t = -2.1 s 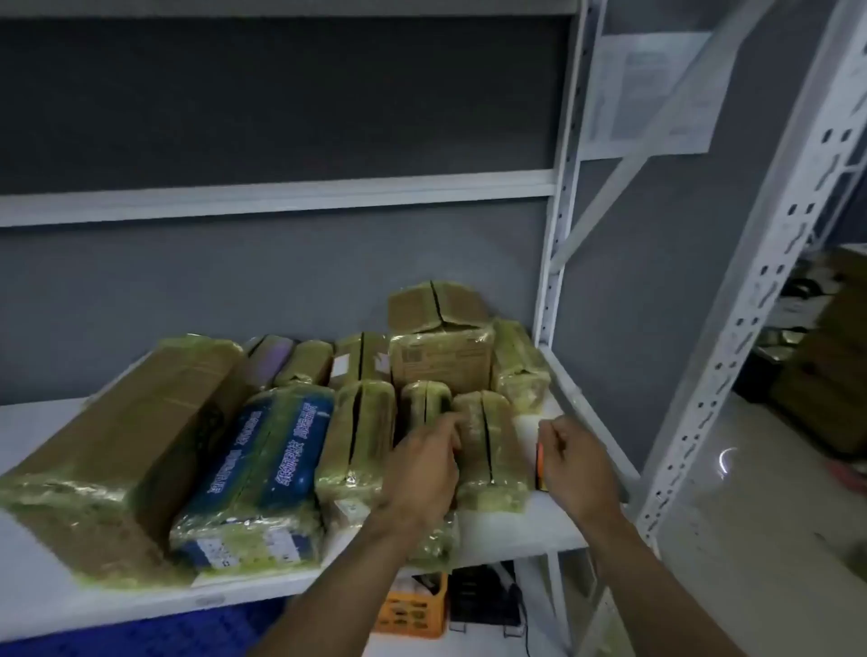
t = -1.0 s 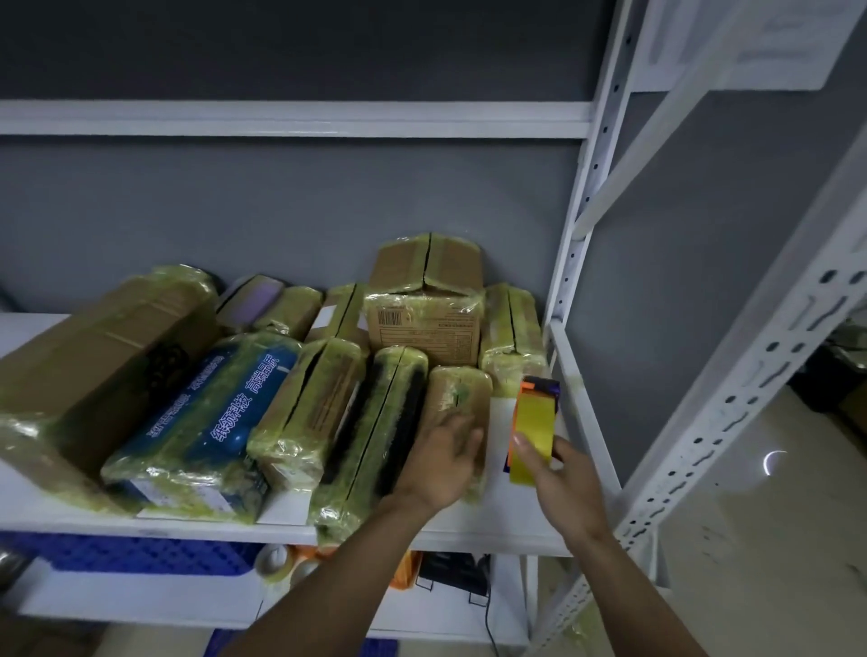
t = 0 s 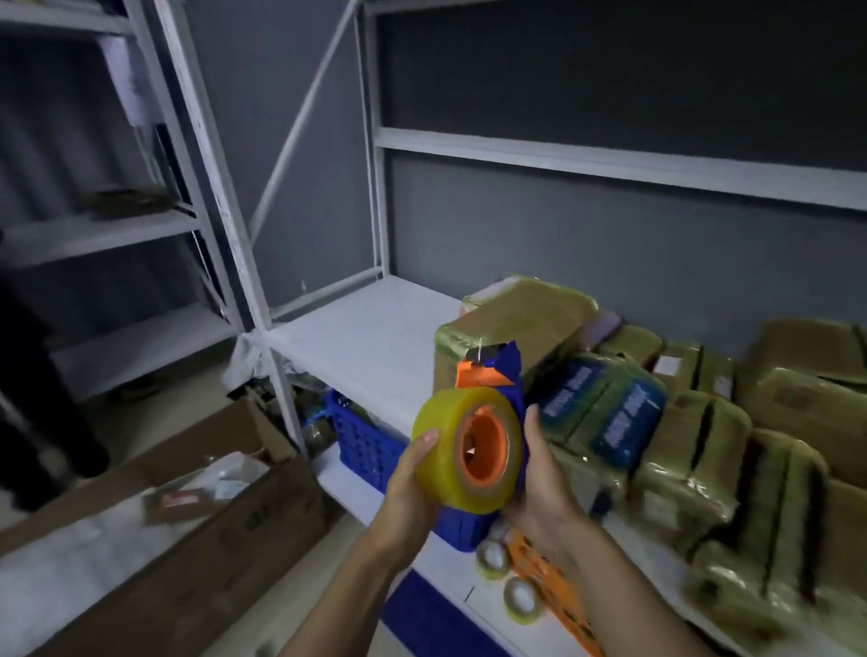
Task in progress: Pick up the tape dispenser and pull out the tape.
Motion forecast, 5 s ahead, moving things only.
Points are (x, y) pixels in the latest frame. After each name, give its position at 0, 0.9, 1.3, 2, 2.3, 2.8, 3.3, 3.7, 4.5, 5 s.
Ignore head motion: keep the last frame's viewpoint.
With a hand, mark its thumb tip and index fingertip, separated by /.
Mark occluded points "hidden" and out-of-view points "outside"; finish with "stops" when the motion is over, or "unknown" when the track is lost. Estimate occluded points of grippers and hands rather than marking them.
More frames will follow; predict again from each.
blue and orange tape dispenser: (477, 431) (366, 306) (417, 289) (457, 288) (449, 277) (427, 266) (402, 246) (382, 255) (382, 252) (376, 240)
white box with yellowish tape: (490, 290) (490, 290) (490, 290) (480, 287) (459, 289) (398, 276) (387, 296) (384, 302) stops
left hand: (456, 427)/(473, 423) (331, 281)/(350, 294) (383, 269)/(390, 278) (466, 305)/(478, 297) (435, 298)/(449, 295) (388, 266)/(395, 260) (365, 301)/(383, 271) (358, 295)/(368, 282) (353, 267)/(358, 264) (348, 231)/(350, 235)
right hand: (517, 404)/(469, 418) (389, 295)/(367, 303) (425, 283)/(421, 288) (453, 280)/(458, 300) (446, 270)/(450, 289) (425, 255)/(435, 274) (402, 227)/(413, 259) (380, 238)/(397, 260) (377, 237)/(390, 256) (374, 228)/(386, 245)

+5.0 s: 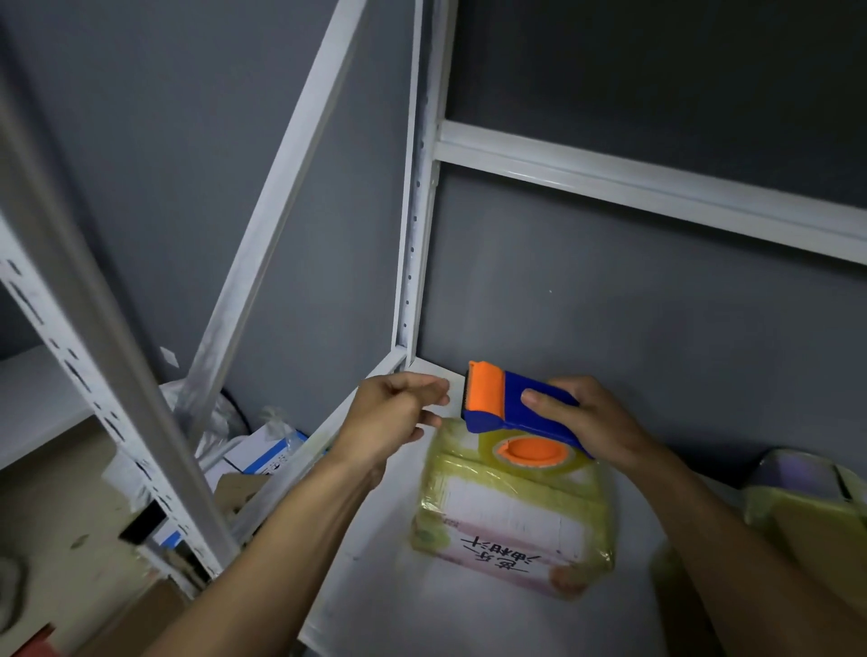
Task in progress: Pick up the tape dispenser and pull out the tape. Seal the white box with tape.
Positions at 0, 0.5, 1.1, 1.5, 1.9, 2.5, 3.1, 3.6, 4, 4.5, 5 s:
blue and orange tape dispenser: (526, 417) (528, 418) (513, 421) (525, 428) (544, 444) (530, 453) (525, 451) (530, 447) (486, 441) (509, 450) (499, 467)
white box with yellowish tape: (515, 512) (515, 512) (515, 512) (515, 512) (515, 512) (515, 512) (515, 512) (516, 514) (474, 510) (471, 511) (452, 501)
left hand: (442, 382)/(445, 386) (458, 394)/(464, 401) (432, 396)/(438, 402) (397, 405)/(401, 409) (366, 423)/(373, 424) (398, 448)/(383, 467) (423, 464)/(403, 467) (435, 453)/(449, 462) (393, 448)/(415, 418) (397, 450)/(414, 425) (386, 436)/(406, 405)
right hand: (526, 393)/(545, 424) (530, 401)/(539, 427) (507, 401)/(531, 430) (510, 409)/(547, 431) (517, 422)/(552, 438) (494, 435)/(559, 434) (491, 423)/(554, 428) (524, 422)/(531, 411) (494, 398)/(488, 407) (518, 412)/(518, 425) (492, 422)/(509, 453)

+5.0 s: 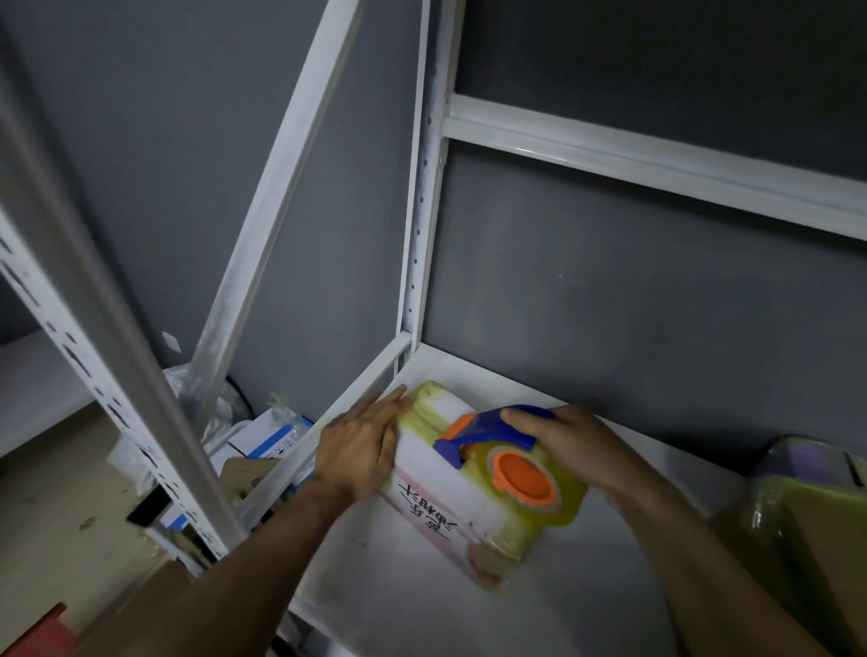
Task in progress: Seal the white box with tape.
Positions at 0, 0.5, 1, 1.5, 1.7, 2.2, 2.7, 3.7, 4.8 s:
blue and orange tape dispenser: (509, 455) (497, 450) (536, 478) (524, 475) (524, 474) (548, 495) (557, 532) (566, 532) (553, 557)
white box with yellowish tape: (461, 488) (451, 481) (451, 479) (442, 469) (442, 468) (445, 463) (451, 463) (460, 430) (471, 425)
left hand: (393, 423)/(413, 392) (412, 424)/(427, 404) (412, 423)/(431, 404) (432, 450)/(458, 418) (434, 449)/(455, 422) (432, 451)/(453, 424) (433, 445)/(454, 422) (461, 434)/(485, 426) (485, 504)/(505, 440)
right hand: (503, 410)/(519, 441) (490, 407)/(503, 439) (532, 435)/(540, 466) (518, 421)/(536, 468) (522, 423)/(528, 467) (551, 443)/(552, 481) (562, 489)/(573, 540) (582, 504)/(585, 552) (542, 529)/(558, 577)

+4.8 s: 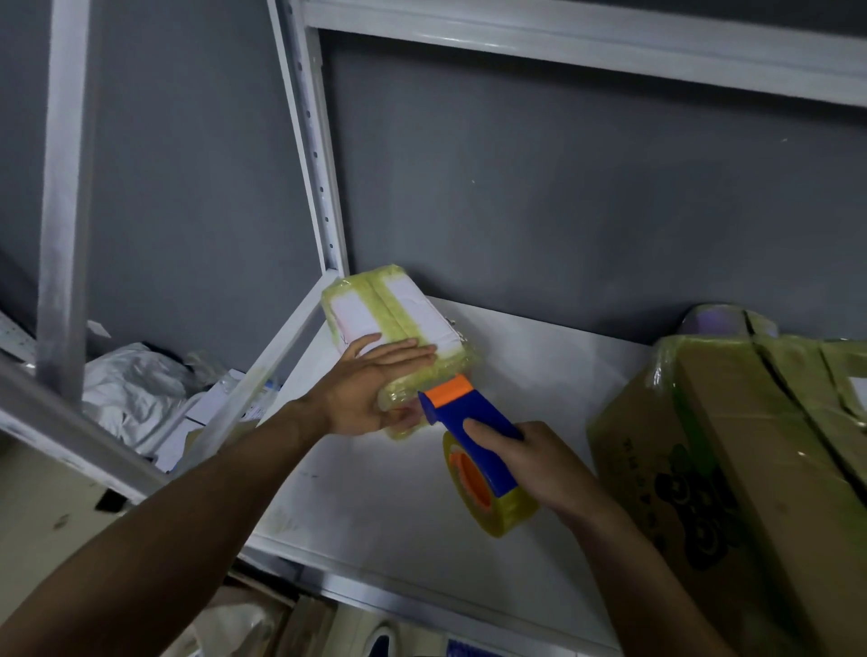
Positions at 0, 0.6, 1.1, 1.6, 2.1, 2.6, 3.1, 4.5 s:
blue and orange tape dispenser: (478, 447) (498, 490) (475, 459) (476, 449) (476, 450) (508, 492) (538, 461) (494, 467)
white box with yellowish tape: (396, 345) (400, 345) (396, 344) (398, 341) (394, 340) (393, 335) (407, 344) (425, 346)
left hand: (418, 415)/(431, 354) (430, 398)/(436, 354) (444, 393)/(434, 355) (444, 387)/(437, 357) (445, 390)/(435, 354) (428, 388)/(420, 352) (441, 413)/(431, 362) (433, 422)/(442, 426)
right hand: (465, 424)/(485, 463) (483, 466)/(500, 505) (456, 433)/(474, 461) (454, 419)/(476, 438) (451, 422)/(487, 445) (488, 461)/(513, 494) (535, 456)/(528, 473) (481, 473)/(501, 477)

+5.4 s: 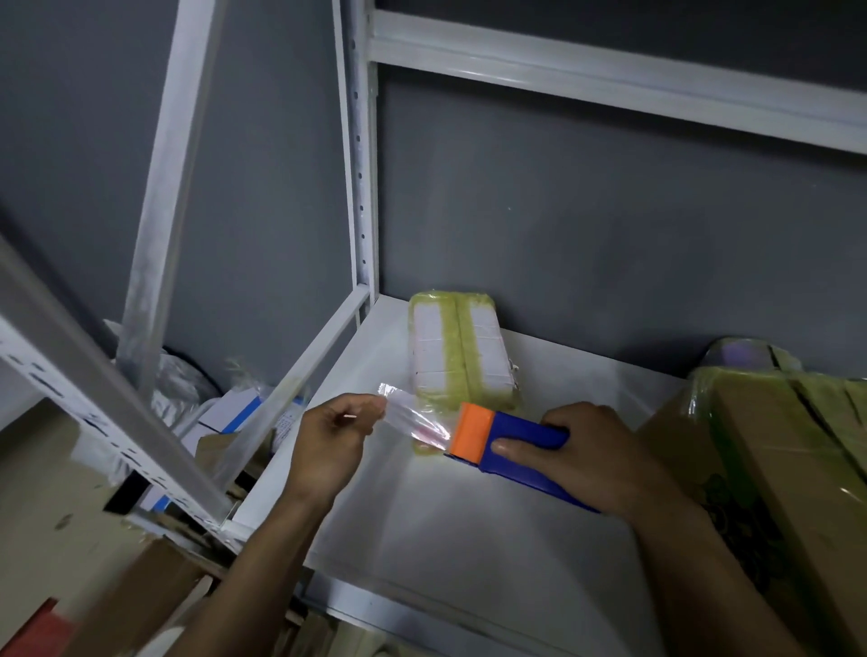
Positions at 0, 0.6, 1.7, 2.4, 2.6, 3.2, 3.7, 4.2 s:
blue and orange tape dispenser: (515, 450) (483, 403) (490, 406) (492, 410) (500, 411) (532, 407) (533, 411) (540, 408)
left hand: (379, 402)/(385, 406) (384, 405)/(382, 410) (419, 424)/(415, 392) (429, 419)/(433, 393) (426, 418)/(430, 393) (430, 417)/(444, 388) (450, 412)/(454, 381) (435, 392)/(447, 380)
right hand: (501, 440)/(539, 456) (445, 412)/(508, 381) (455, 413)/(507, 379) (460, 414)/(514, 386) (469, 413)/(521, 383) (498, 412)/(554, 387) (499, 411)/(544, 386) (505, 409)/(559, 392)

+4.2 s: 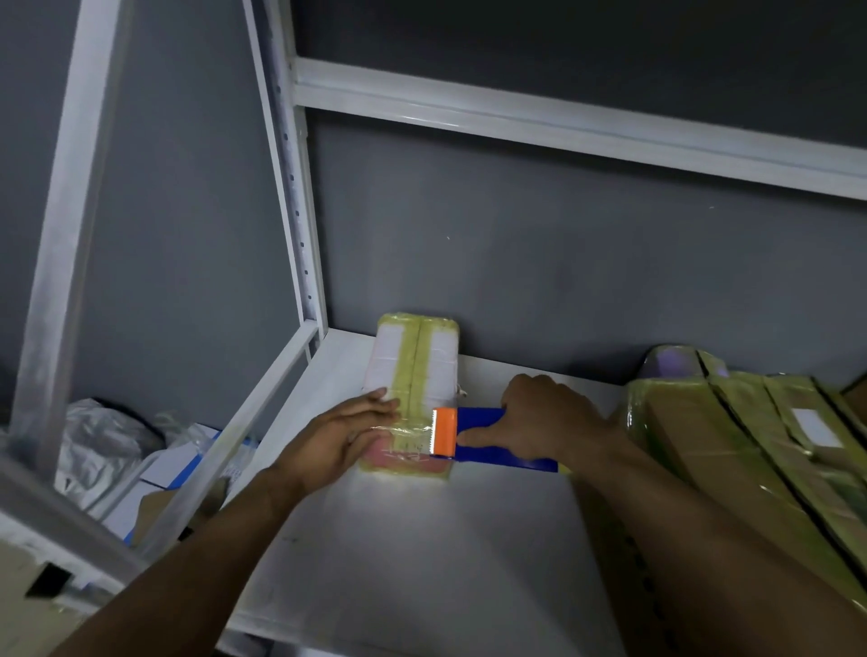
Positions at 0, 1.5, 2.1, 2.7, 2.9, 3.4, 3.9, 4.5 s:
blue and orange tape dispenser: (488, 436) (497, 456) (493, 458) (509, 455) (508, 459) (492, 459) (496, 469) (490, 474)
white box with yellowish tape: (412, 390) (394, 401) (396, 400) (379, 396) (379, 396) (394, 416) (403, 419) (402, 414)
left hand: (382, 430)/(396, 415) (384, 449)/(395, 429) (415, 466)/(421, 432) (381, 449)/(394, 424) (388, 455)/(400, 426) (383, 458)/(401, 439) (405, 495)/(432, 452) (397, 540)/(448, 479)
right hand: (452, 441)/(505, 417) (461, 461)/(510, 442) (461, 458)/(511, 446) (480, 455)/(518, 439) (476, 461)/(516, 444) (458, 466)/(505, 448) (457, 476)/(509, 454) (466, 467)/(517, 458)

